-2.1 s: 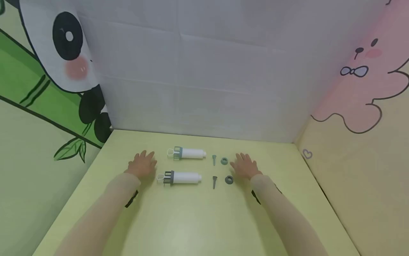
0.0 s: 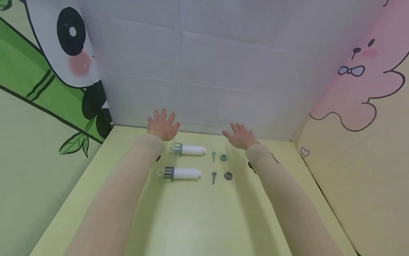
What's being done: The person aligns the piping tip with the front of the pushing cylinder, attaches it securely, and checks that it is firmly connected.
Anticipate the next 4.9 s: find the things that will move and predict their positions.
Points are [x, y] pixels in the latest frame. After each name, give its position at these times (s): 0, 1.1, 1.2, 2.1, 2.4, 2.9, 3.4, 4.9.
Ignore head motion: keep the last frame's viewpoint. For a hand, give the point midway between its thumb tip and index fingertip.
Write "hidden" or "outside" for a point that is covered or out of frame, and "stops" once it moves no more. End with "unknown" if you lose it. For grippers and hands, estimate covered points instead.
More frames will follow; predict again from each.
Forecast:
gray piping tip: [213, 178] [213, 178] [213, 178] [212, 179] [213, 178] [214, 174] [214, 168] [217, 167]
gray coupler ring: [228, 176] [228, 176] [228, 176] [226, 175] [228, 176] [229, 176] [226, 173] [219, 167]
left hand: [171, 118] [198, 157] [200, 161] [209, 173] [208, 174] [210, 169] [209, 160] [212, 166]
right hand: [222, 127] [218, 163] [218, 166] [219, 176] [221, 178] [223, 175] [219, 173] [213, 167]

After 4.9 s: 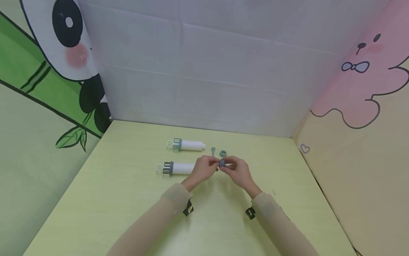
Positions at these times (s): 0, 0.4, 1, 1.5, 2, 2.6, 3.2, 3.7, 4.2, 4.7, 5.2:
gray coupler ring: [222, 163] [220, 163] [220, 163] [220, 163] [220, 165] [218, 165] [215, 166] [212, 166] [211, 165] stops
left hand: [215, 162] [212, 160] [212, 160] [212, 159] [189, 161] [180, 168] [186, 166] [189, 165] stops
right hand: [215, 163] [214, 163] [213, 163] [213, 163] [213, 165] [211, 165] [209, 165] [206, 165] [204, 164] [206, 158] [203, 162]

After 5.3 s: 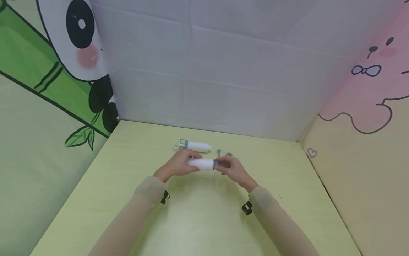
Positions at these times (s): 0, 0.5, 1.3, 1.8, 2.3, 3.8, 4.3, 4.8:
white piping cylinder with gray handle: [194, 164] [194, 164] [195, 163] [195, 163] [195, 165] [193, 168] [193, 172] [193, 176]
gray piping tip: [223, 165] [223, 165] [224, 165] [224, 165] [223, 167] [220, 170] [219, 174] [220, 177]
gray coupler ring: [216, 164] [216, 164] [218, 164] [218, 164] [216, 167] [214, 170] [213, 173] [213, 177]
left hand: [196, 163] [196, 163] [197, 163] [197, 163] [197, 166] [195, 169] [194, 173] [194, 176]
right hand: [209, 164] [211, 158] [213, 161] [210, 164] [210, 165] [208, 168] [207, 172] [207, 176]

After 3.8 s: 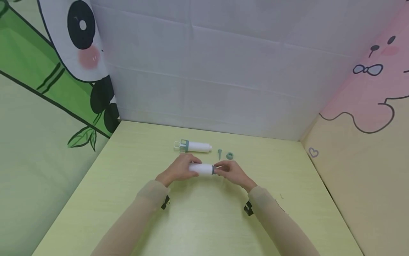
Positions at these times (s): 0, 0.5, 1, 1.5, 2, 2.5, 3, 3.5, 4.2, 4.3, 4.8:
white piping cylinder with gray handle: [194, 169] [193, 172] [194, 176] [193, 177] [193, 177] [197, 174] stops
gray piping tip: [220, 170] [220, 174] [220, 177] stops
gray coupler ring: [214, 170] [213, 174] [214, 177] stops
left hand: [195, 169] [194, 173] [195, 176] [194, 177] [196, 177] [202, 165] [213, 152] [218, 148] [216, 152] [215, 152] [218, 150]
right hand: [209, 168] [207, 172] [208, 176] [207, 176] [208, 175] [213, 168] [223, 155] stops

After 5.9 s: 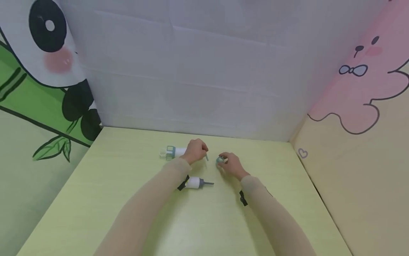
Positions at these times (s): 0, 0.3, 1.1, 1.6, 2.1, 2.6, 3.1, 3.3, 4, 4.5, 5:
teal piping tip: [206, 156] [203, 153] [206, 150] [212, 150] [215, 152] [214, 153] [215, 154] [216, 155] [220, 154] stops
teal coupler ring: [219, 161] [213, 156] [210, 151] [211, 150] [209, 151] [208, 152] [209, 153] [210, 153] [214, 153] stops
left hand: [201, 151] [197, 147] [198, 146] [201, 148] [202, 150] [200, 152] [200, 152] [200, 152] [187, 147] [183, 153] [180, 154]
right hand: [213, 159] [207, 156] [204, 152] [205, 151] [203, 151] [202, 153] [203, 153] [203, 154] [207, 153] stops

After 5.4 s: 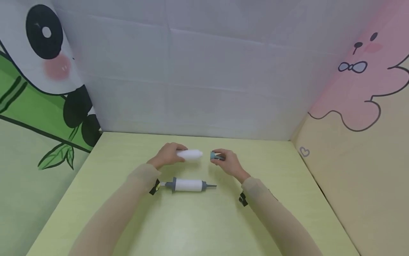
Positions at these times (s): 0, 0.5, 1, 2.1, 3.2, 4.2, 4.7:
teal coupler ring: [213, 155] [208, 155] [206, 155] stops

